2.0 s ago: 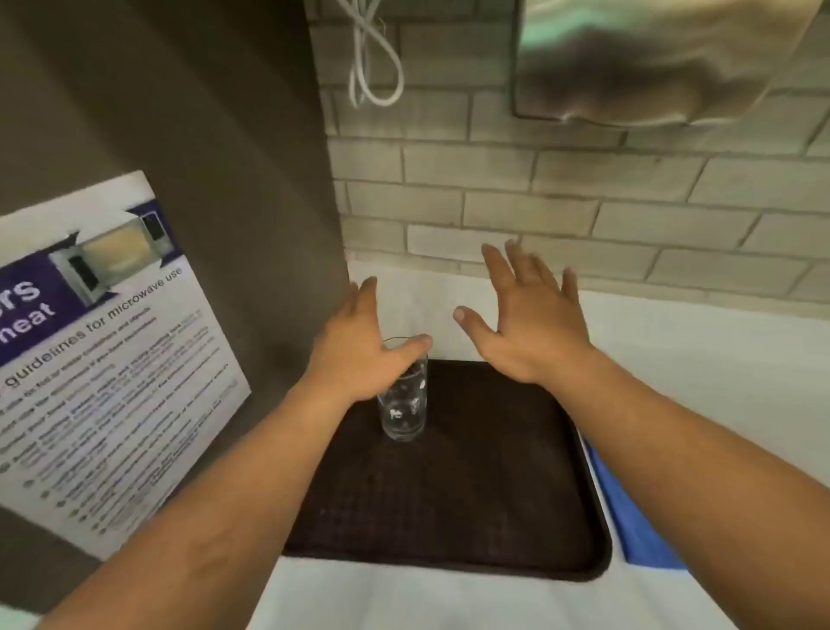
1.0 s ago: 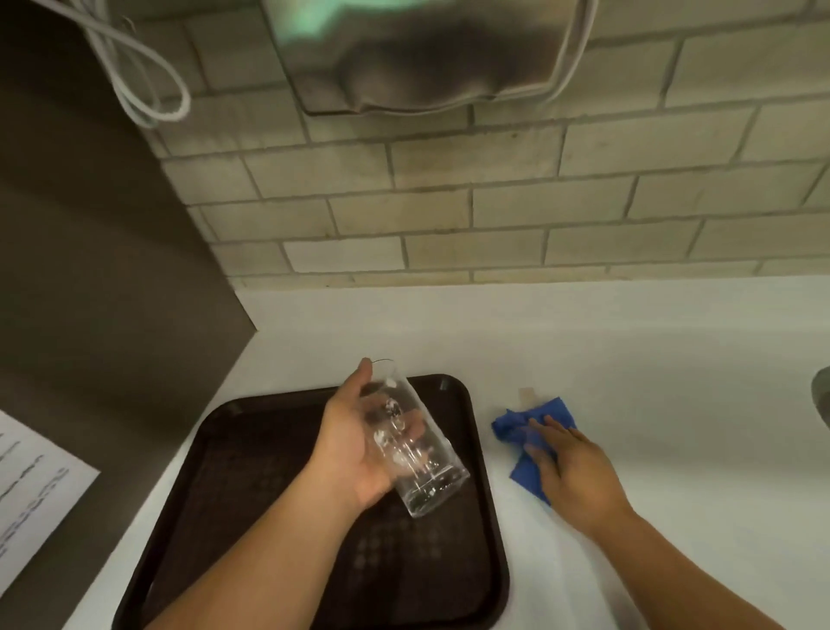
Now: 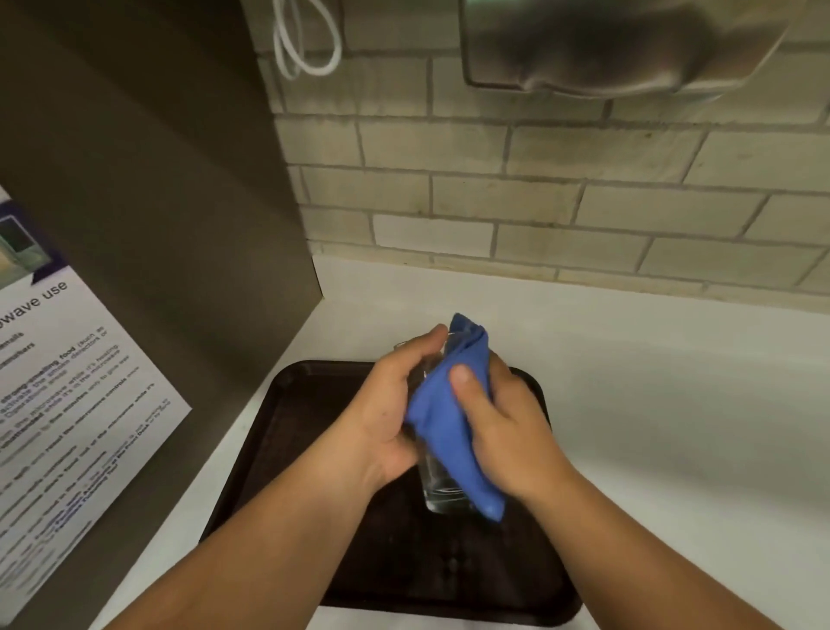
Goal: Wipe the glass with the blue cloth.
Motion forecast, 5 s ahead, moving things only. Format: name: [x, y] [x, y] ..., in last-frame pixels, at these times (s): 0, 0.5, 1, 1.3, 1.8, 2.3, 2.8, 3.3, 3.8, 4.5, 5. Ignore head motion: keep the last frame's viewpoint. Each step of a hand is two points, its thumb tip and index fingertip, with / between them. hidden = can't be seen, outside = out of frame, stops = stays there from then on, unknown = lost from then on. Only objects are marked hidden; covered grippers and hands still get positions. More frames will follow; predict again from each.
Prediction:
clear drinking glass: [437, 429] [444, 431] [446, 419] [442, 426] [444, 432] [441, 415] [434, 403] [433, 388] [427, 379] [425, 377] [433, 391]
blue cloth: [455, 416] [464, 407] [479, 418] [459, 427] [451, 430] [450, 414] [466, 406] [470, 399] [436, 367] [438, 361] [456, 357]
left hand: [455, 336]/[485, 364] [447, 336]/[475, 369] [446, 330]/[472, 366] [441, 335]/[475, 364] [435, 337]/[467, 378] [419, 320]/[463, 365] [409, 311]/[453, 362] [402, 297]/[453, 350] [407, 289]/[453, 331] [406, 294]/[452, 342] [421, 306]/[449, 344]
right hand: [450, 369]/[439, 358] [463, 359]/[442, 373] [474, 362]/[447, 384] [464, 358]/[442, 374] [449, 377]/[437, 370] [444, 363]/[438, 354] [467, 346]/[445, 379] [457, 342]/[436, 376] [426, 307]/[424, 319] [434, 306]/[427, 312] [468, 285]/[443, 317]

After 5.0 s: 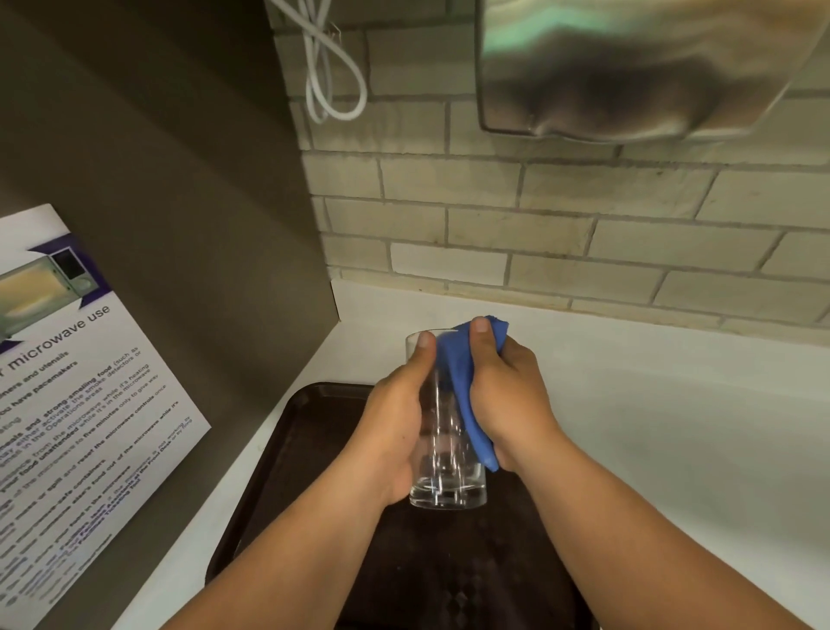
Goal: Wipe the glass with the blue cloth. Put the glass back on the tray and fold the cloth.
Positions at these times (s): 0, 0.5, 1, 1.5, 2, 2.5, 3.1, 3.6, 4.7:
clear drinking glass: [444, 420] [436, 409] [438, 404] [431, 398] [426, 392] [428, 390] [440, 399] [418, 372] [364, 463]
blue cloth: [467, 386] [449, 382] [454, 369] [442, 377] [439, 366] [459, 379] [458, 374] [449, 463] [452, 337]
left hand: [434, 336]/[461, 373] [416, 323]/[464, 370] [422, 321]/[465, 354] [404, 315]/[453, 354] [393, 312]/[452, 346] [398, 310]/[455, 354] [421, 320]/[455, 348] [448, 346]/[422, 322] [363, 296]/[401, 320]
right hand: [480, 316]/[455, 346] [441, 352]/[441, 347] [465, 315]/[445, 341] [431, 334]/[431, 343] [428, 319]/[429, 331] [462, 319]/[433, 351] [460, 312]/[446, 333] [461, 368]/[411, 390] [517, 284]/[445, 275]

